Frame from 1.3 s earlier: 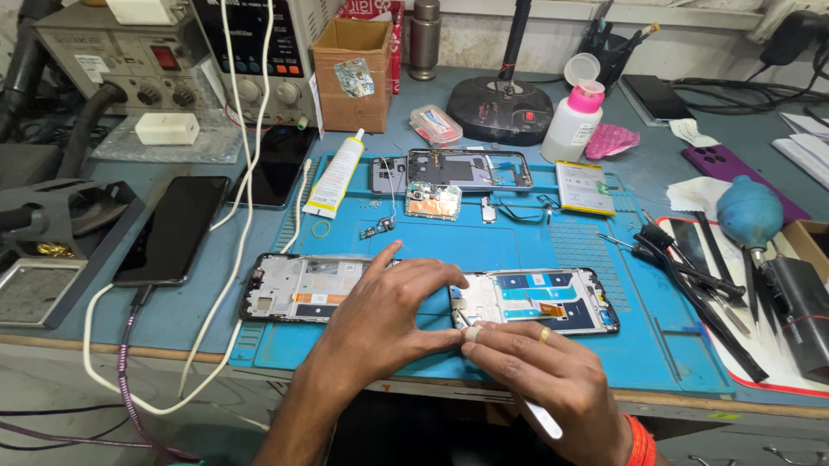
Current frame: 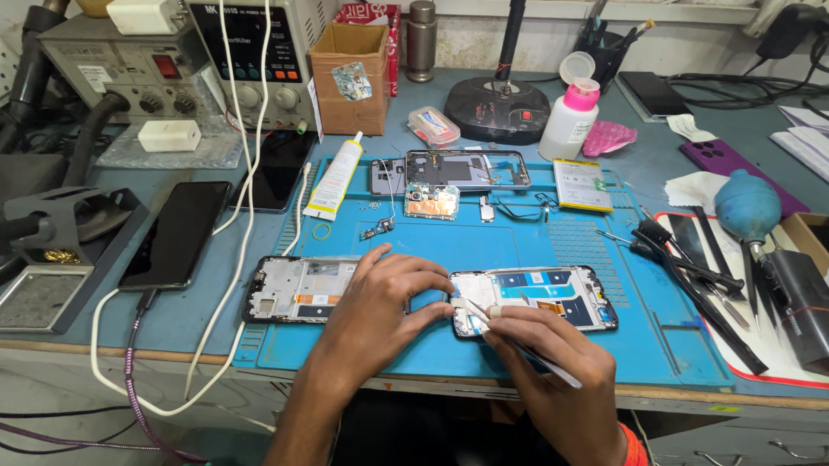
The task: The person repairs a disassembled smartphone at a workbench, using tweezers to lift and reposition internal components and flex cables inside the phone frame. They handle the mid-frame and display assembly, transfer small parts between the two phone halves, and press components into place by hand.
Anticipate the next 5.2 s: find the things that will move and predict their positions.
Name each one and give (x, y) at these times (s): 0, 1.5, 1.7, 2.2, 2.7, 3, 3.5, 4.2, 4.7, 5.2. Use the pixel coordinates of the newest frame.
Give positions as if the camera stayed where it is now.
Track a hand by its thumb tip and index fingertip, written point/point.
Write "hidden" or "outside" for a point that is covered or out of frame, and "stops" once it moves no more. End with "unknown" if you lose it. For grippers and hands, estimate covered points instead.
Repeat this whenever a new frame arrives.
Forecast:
metal tweezers: (523, 347) (519, 351) (513, 359) (506, 379) (518, 371) (515, 379) (505, 390) (552, 322) stops
left hand: (450, 311)/(447, 293) (452, 315)/(451, 285) (452, 315)/(451, 285) (451, 316)/(452, 288) (448, 316)/(455, 298) (448, 317)/(457, 301) (450, 317)/(457, 304) (458, 316)/(456, 275) (451, 317)/(450, 297) (452, 302)/(450, 289)
right hand: (492, 337)/(495, 318) (491, 345)/(489, 321) (494, 350)/(480, 323) (500, 371)/(467, 338) (495, 353)/(476, 335) (495, 373)/(469, 350) (475, 380)/(460, 368) (530, 319)/(528, 300) (517, 325)/(512, 306) (538, 324)/(535, 308)

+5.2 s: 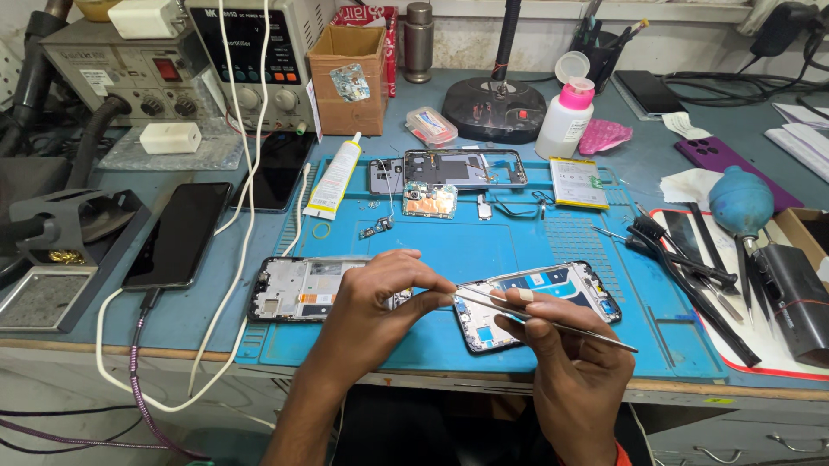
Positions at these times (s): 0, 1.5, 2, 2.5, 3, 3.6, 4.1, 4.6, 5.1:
metal tweezers: (547, 321) (531, 276) (549, 269) (542, 280) (540, 278) (565, 312) (556, 334) (551, 308) (568, 294)
left hand: (450, 299)/(449, 287) (475, 361)/(471, 269) (468, 334)/(466, 268) (456, 316)/(458, 291) (458, 326)/(460, 314) (448, 317)/(449, 307) (453, 323)/(456, 314) (454, 323)/(457, 315) (450, 311)/(454, 287)
right hand: (535, 320)/(532, 304) (521, 275)/(519, 273) (548, 264)/(541, 260) (552, 272)/(543, 270) (544, 271)/(537, 269) (554, 319)/(554, 301) (542, 344)/(540, 330) (534, 315)/(531, 297) (564, 290)/(563, 280)

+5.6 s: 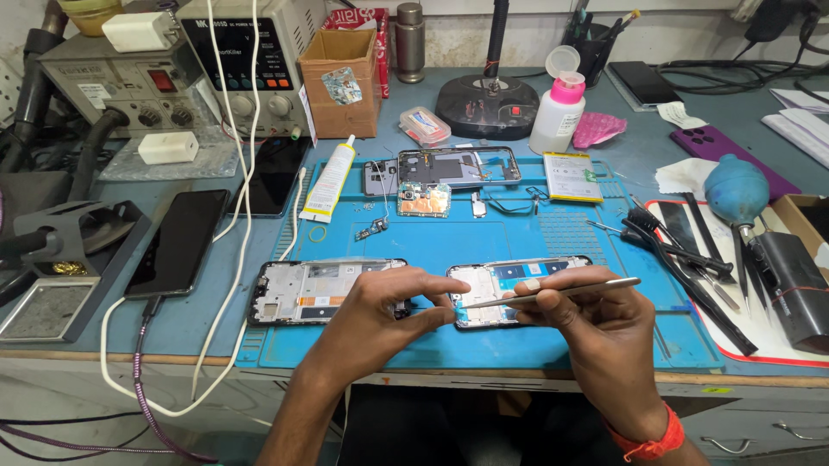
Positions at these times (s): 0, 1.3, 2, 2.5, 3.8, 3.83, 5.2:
metal tweezers: (552, 294) (533, 285) (569, 275) (597, 270) (540, 344) (562, 353) (584, 243)
small blue protective film: (460, 312) hidden (313, 228) (245, 240) (253, 239) stops
left hand: (449, 319)/(463, 291) (497, 312)/(485, 281) (307, 235)/(305, 223) (237, 229)/(234, 229) (509, 347)/(512, 349) (501, 346)/(503, 342) (355, 262)/(339, 220)
right hand: (544, 293)/(541, 284) (500, 302)/(505, 297) (520, 295)/(512, 279) (555, 284)/(545, 261) (523, 353)/(524, 297) (540, 335)/(543, 284) (582, 255)/(580, 234)

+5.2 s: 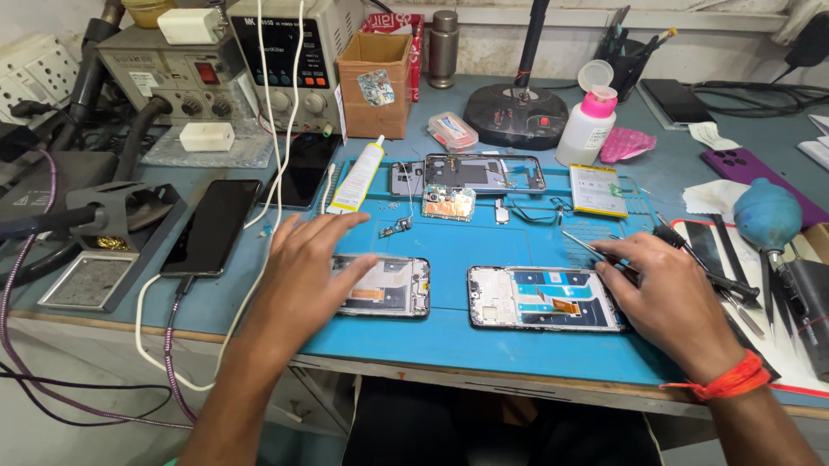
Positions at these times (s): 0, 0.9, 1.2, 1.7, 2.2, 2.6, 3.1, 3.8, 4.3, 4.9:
metal tweezers: (604, 258) (603, 256) (621, 245) (735, 234) (720, 250) (677, 296) (446, 341) (425, 338) (417, 380) (424, 386)
grey phone frame with orange flex cable: (356, 286) (356, 286) (356, 286) (352, 285) (357, 295) (372, 314) (393, 312) (402, 308) stops
left hand: (375, 259)/(362, 217) (445, 220)/(423, 194) (431, 219)/(414, 171) (324, 327)/(331, 243) (316, 339)/(324, 246) (346, 366)/(306, 259) (383, 392)/(330, 308) (381, 385)/(344, 328) stops
right hand: (601, 270)/(600, 248) (602, 266)/(595, 243) (617, 251)/(609, 231) (701, 225)/(732, 228) (680, 248)/(710, 227) (632, 293)/(647, 273) (433, 350)/(440, 328) (412, 345)/(425, 325) (407, 382)/(416, 367) (413, 390)/(429, 380)

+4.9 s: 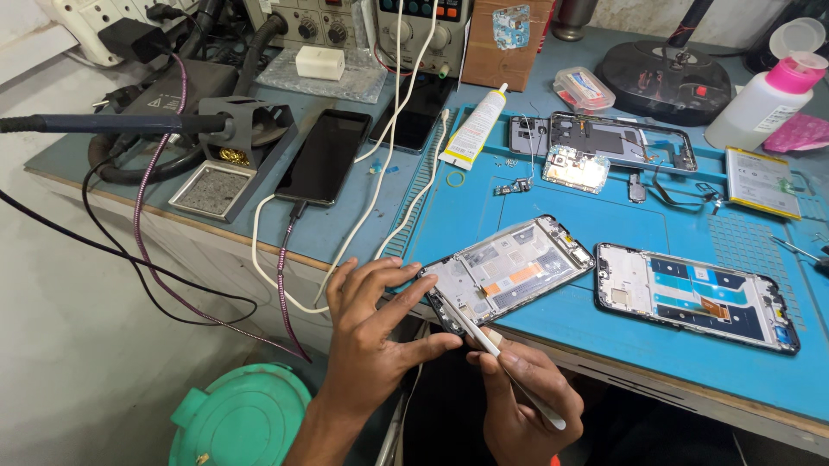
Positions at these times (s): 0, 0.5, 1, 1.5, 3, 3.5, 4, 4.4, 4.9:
metal tweezers: (500, 359) (497, 357) (496, 358) (497, 358) (510, 342) (508, 341) (508, 339) (618, 354) outside
left hand: (459, 344)/(430, 282) (457, 342)/(428, 280) (457, 341)/(427, 281) (458, 342)/(428, 280) (428, 285)/(414, 282) (420, 276)/(407, 277) (402, 258)/(396, 258) (477, 251)/(469, 260) (576, 256)/(583, 245)
right hand: (487, 360)/(507, 354) (482, 361)/(502, 355) (482, 360)/(501, 356) (482, 361)/(501, 355) (501, 345)/(519, 335) (499, 344)/(515, 334) (499, 341)/(514, 331) (611, 354)/(627, 347) outside

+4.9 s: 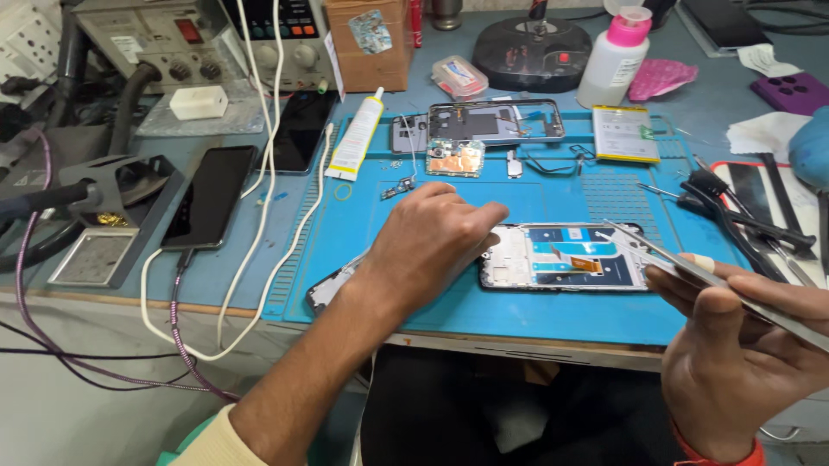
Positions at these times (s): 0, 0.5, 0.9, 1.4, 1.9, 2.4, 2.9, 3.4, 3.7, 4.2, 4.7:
metal tweezers: (719, 285) (705, 293) (701, 291) (697, 291) (695, 291) (698, 292) (699, 290) (701, 289) (702, 287) (604, 304) (422, 323)
grey phone frame with orange flex cable: (347, 282) (347, 282) (347, 282) (347, 282) (347, 282) (347, 282) (347, 282) (347, 282) (347, 282) (347, 282) (412, 269)
left hand: (487, 236)/(490, 224) (485, 251)/(480, 238) (476, 251)/(479, 239) (471, 248)/(474, 237) (470, 241)/(472, 232) (475, 238)/(475, 229) (480, 239)/(481, 220) (486, 238)/(487, 206) (481, 213)/(485, 187) (377, 359)/(320, 269) (384, 346)/(344, 293)
right hand: (714, 297)/(736, 283) (699, 296)/(717, 289) (700, 291)/(714, 286) (696, 293)/(713, 287) (694, 293)/(714, 287) (694, 293)/(711, 287) (698, 294)/(710, 291) (696, 293)/(713, 290) (695, 294)/(711, 288) (550, 297)/(562, 270) (408, 331)/(406, 310)

